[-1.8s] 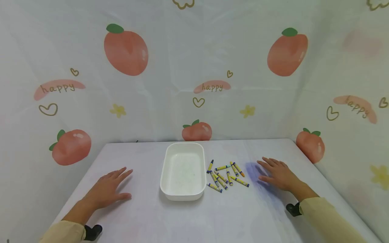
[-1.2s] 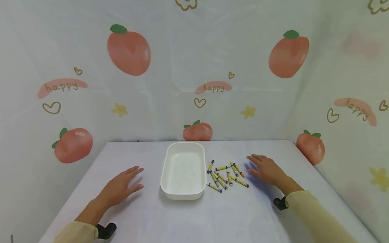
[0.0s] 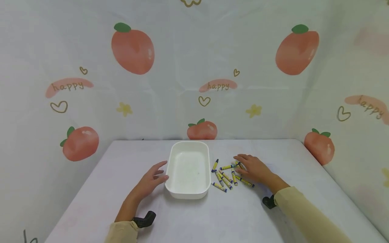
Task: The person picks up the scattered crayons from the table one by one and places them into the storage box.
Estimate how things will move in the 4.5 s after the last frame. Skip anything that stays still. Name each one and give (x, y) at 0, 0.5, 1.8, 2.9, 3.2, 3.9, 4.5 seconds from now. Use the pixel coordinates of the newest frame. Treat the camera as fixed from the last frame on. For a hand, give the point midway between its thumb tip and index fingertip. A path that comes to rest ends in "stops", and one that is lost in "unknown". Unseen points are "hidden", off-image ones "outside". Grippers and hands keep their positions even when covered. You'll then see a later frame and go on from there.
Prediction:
light blue crayon with yellow wrapper: (227, 167) (227, 167) (227, 167) (224, 151) (222, 149) (210, 142) (200, 144)
right hand: (234, 165) (224, 166) (224, 166) (222, 152) (220, 149) (208, 143) (198, 146)

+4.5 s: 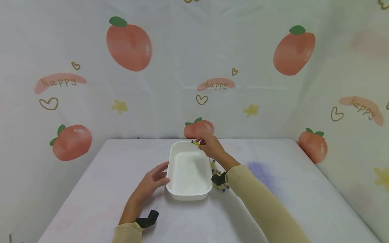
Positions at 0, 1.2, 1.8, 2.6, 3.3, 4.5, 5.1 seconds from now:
light blue crayon with yellow wrapper: (198, 144) (190, 152) (191, 159) stops
right hand: (196, 145) (189, 154) (189, 146) (208, 147) (212, 159) (220, 165) (219, 160)

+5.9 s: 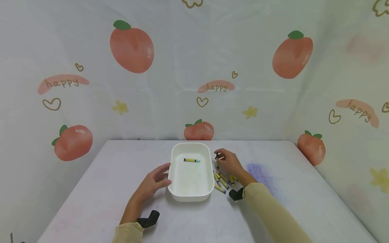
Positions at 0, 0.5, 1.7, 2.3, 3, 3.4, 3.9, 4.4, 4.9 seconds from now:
dark blue crayon with yellow wrapper: (217, 160) (217, 151) (195, 144) (193, 149) (186, 172) stops
right hand: (214, 158) (213, 148) (191, 142) (188, 148) (195, 144) (203, 142) (212, 149) (223, 155) (233, 162)

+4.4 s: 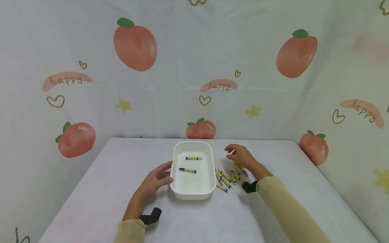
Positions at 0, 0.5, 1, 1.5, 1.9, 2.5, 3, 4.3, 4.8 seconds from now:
orange crayon with yellow wrapper: (244, 171) (244, 171) (244, 171) (242, 168) (243, 165) (240, 158) (234, 154) (213, 144) (204, 147)
right hand: (225, 154) (235, 161) (238, 166) (238, 166) (239, 162) (237, 154) (230, 150) (209, 142) (199, 145)

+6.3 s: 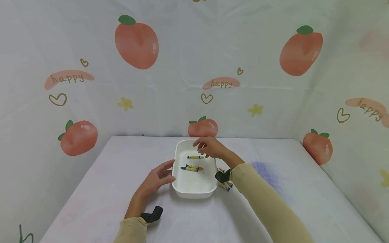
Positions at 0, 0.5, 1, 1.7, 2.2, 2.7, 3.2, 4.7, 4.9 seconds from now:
yellow crayon with yellow wrapper: (240, 168) (240, 168) (240, 168) (240, 168) (240, 168) (240, 168) (239, 165) (227, 155) (226, 154)
right hand: (194, 150) (204, 148) (218, 151) (232, 157) (236, 159) (235, 161) (234, 165) (223, 151) (222, 151)

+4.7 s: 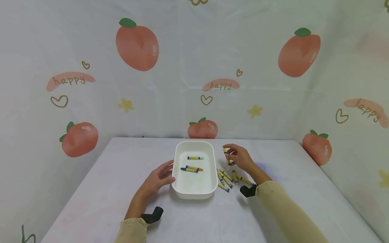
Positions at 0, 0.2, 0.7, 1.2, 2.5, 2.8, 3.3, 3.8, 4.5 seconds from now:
yellow crayon with yellow wrapper: (227, 155) (225, 155) (221, 152) (216, 148) (196, 165) stops
right hand: (223, 152) (222, 151) (217, 148) (211, 144) (196, 148) (200, 146) (210, 148) (219, 155) (227, 166)

